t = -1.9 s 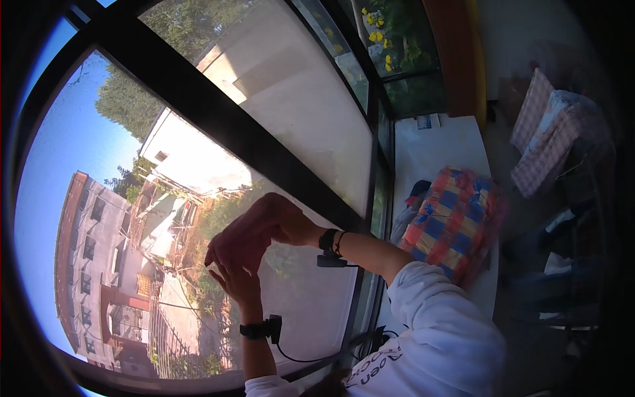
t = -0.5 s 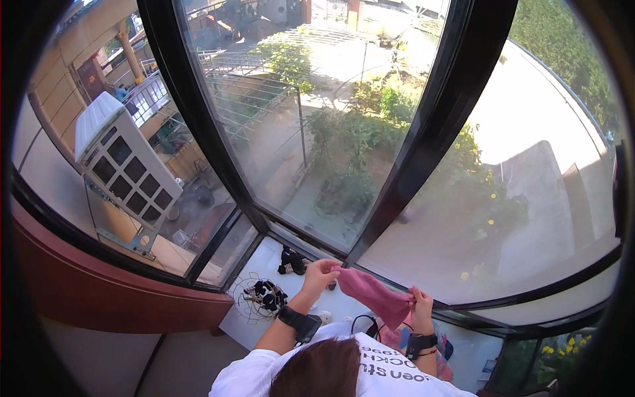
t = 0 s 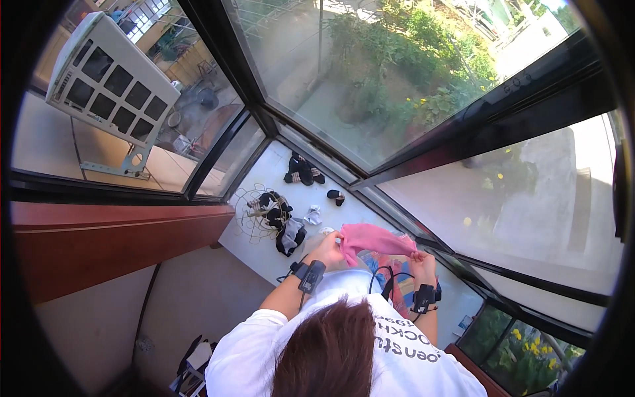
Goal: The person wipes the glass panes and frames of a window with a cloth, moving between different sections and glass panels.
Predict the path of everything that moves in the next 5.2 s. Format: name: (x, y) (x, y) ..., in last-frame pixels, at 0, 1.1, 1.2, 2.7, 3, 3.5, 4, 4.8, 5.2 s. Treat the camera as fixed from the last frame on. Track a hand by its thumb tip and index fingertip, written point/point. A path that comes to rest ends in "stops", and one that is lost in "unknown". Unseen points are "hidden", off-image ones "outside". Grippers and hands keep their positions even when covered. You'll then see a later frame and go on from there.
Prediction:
pink cloth: (375, 241) (398, 216) (434, 224) (534, 155) (477, 172) (541, 169) (529, 184) (385, 252) (370, 234)
left hand: (343, 232)/(351, 233) (367, 192)/(376, 190) (404, 186)/(413, 190) (495, 144)/(506, 111) (433, 162)/(443, 141) (496, 166)/(509, 129) (478, 167)/(497, 152) (369, 231)/(371, 235) (360, 204)/(360, 208)
right hand: (418, 252)/(419, 251) (441, 262)/(443, 255) (469, 280)/(475, 276) (525, 186)/(560, 182) (477, 202)/(503, 191) (536, 193)/(565, 192) (531, 210)/(558, 208) (403, 252)/(402, 246) (384, 301)/(382, 299)

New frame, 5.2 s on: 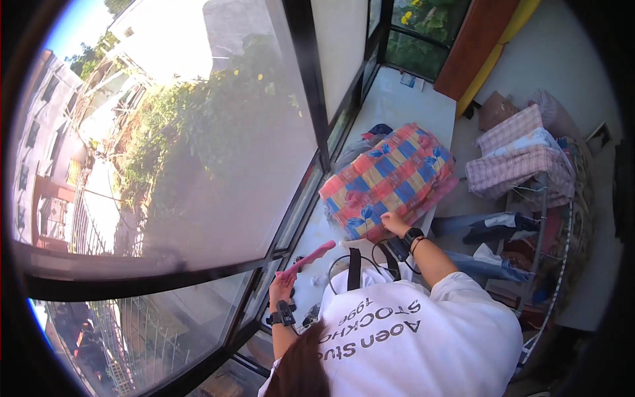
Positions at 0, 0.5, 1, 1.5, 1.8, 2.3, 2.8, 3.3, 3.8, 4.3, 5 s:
pink cloth: (308, 259) (297, 265) (325, 227) (349, 259) (348, 233) (367, 223) (360, 197) (419, 134) (371, 104) (403, 15) (407, 8)
left hand: (280, 276)/(284, 274) (282, 264)/(287, 264) (310, 230)/(313, 231) (325, 258)/(328, 258) (328, 224)/(332, 224) (341, 235)/(343, 234) (361, 196)/(365, 197) (380, 129)/(381, 129) (361, 86)/(365, 89) (392, 16)/(393, 17) (404, 3)/(406, 3)
right hand: (380, 221)/(379, 222) (432, 298)/(427, 304) (449, 230)/(447, 226) (565, 225)/(566, 243) (454, 228)/(449, 211) (477, 214)/(468, 204) (500, 187)/(496, 181) (523, 170)/(519, 165) (502, 99)/(497, 91) (439, 34)/(439, 34) (444, 40)/(442, 42)

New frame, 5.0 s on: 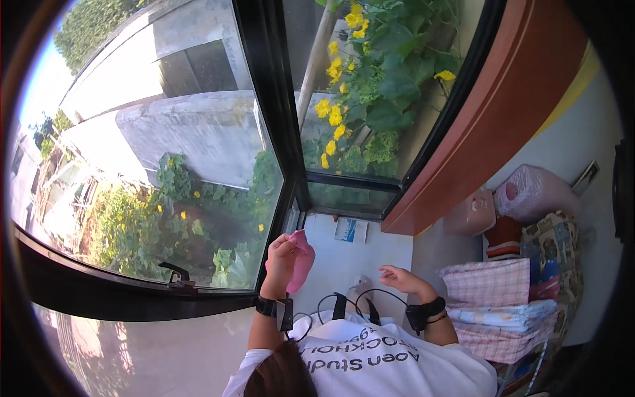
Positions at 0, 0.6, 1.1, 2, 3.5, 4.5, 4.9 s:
pink cloth: (300, 259) (347, 188) (295, 166) (255, 215) (176, 187) (148, 203) (172, 191)
left hand: (293, 239)/(296, 241) (339, 177)/(343, 178) (288, 165)/(292, 167) (207, 237)/(212, 237) (162, 261)/(140, 241) (145, 250)/(116, 225) (149, 268)/(122, 246)
right hand: (383, 283)/(380, 272) (353, 211)/(347, 186) (303, 173)/(297, 157) (280, 182)/(279, 190) (230, 119)/(223, 118) (184, 142)/(178, 133) (207, 120)/(194, 123)

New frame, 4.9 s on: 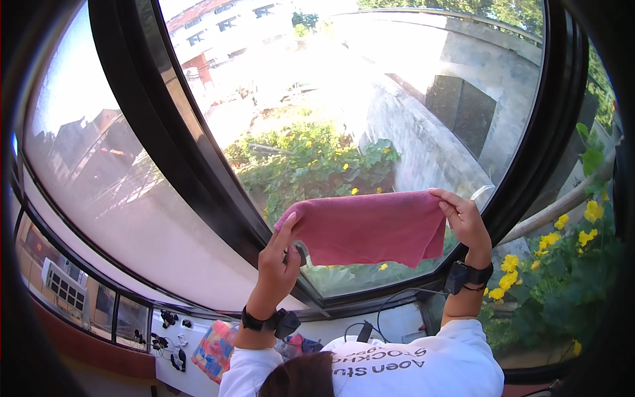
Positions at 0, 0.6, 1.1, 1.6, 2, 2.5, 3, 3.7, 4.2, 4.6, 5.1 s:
pink cloth: (365, 228) (366, 256) (322, 170) (333, 111) (448, 86) (486, 112) (318, 137) (390, 139) (465, 180) (436, 227) (402, 196)
left hand: (292, 242)/(292, 214) (285, 282)/(288, 257) (290, 192)/(235, 164) (294, 117)/(238, 93) (440, 81)/(422, 38) (504, 121)/(494, 87) (280, 151)/(244, 134) (364, 170)/(334, 144) (451, 199)/(454, 179) (417, 245)/(427, 228) (363, 230)/(359, 209)
right hand: (440, 207)/(431, 196) (453, 215)/(449, 214) (362, 182)/(397, 145) (356, 112)/(401, 68) (476, 95)/(510, 77) (511, 120)/(527, 102) (350, 124)/(373, 74) (418, 132)/(441, 96) (481, 169)/(499, 154) (454, 217)/(470, 205) (426, 170)/(456, 146)

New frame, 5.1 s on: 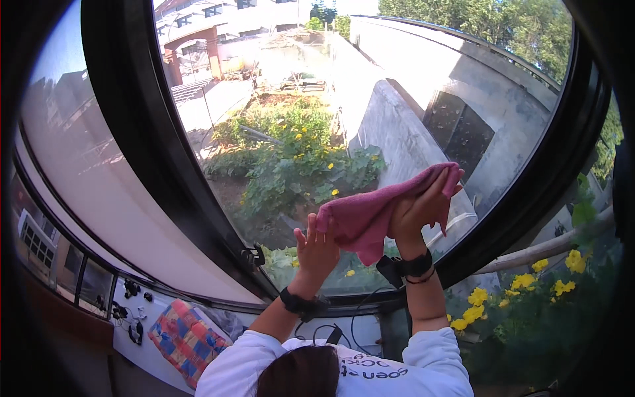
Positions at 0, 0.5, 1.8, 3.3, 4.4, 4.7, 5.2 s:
pink cloth: (377, 211) (291, 234) (260, 286) (244, 308) stops
black-framed window sash with latch: (357, 129) (357, 129) (357, 129) (331, 161) (334, 153) (335, 152) (330, 158)
left hand: (331, 238)/(329, 217) (267, 285)/(250, 258) (257, 301)/(251, 275) (234, 284)/(238, 286) (237, 282)/(242, 284) (236, 284)/(239, 287) (232, 284)/(235, 288)
right hand: (408, 190)/(446, 171) (273, 226)/(272, 202) (271, 298)/(259, 278) (479, 223)/(490, 221) (492, 229)/(491, 229) (496, 227)/(492, 224) (477, 232)/(473, 228)

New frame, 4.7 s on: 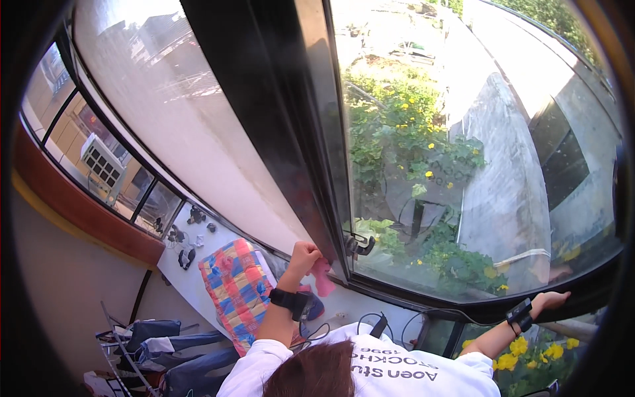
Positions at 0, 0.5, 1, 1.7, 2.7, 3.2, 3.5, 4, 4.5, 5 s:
pink cloth: (320, 275) (320, 277) (324, 271) (332, 279) (339, 284) (395, 321) (365, 304) (418, 275) (488, 161) (454, 206)
black-framed window sash with latch: (461, 144) (464, 153) (459, 152) (387, 144) (449, 170) (414, 158) stops
left hand: (320, 252)/(322, 256) (316, 250)/(317, 255) (316, 247)/(318, 251) (324, 253)/(328, 258) (326, 265)/(332, 269) (359, 298)/(365, 303) (347, 296)/(354, 298) (368, 290)/(385, 270) (485, 211)/(490, 154) (450, 240)/(453, 204)
right hand: (568, 289)/(565, 283) (555, 288)/(553, 281) (498, 280)/(510, 274) (405, 245)/(411, 225) (432, 262)/(448, 246) (359, 322)/(369, 297) (378, 316)/(380, 310) (473, 278)/(470, 268) (524, 196)/(546, 168) (460, 222)/(487, 196)

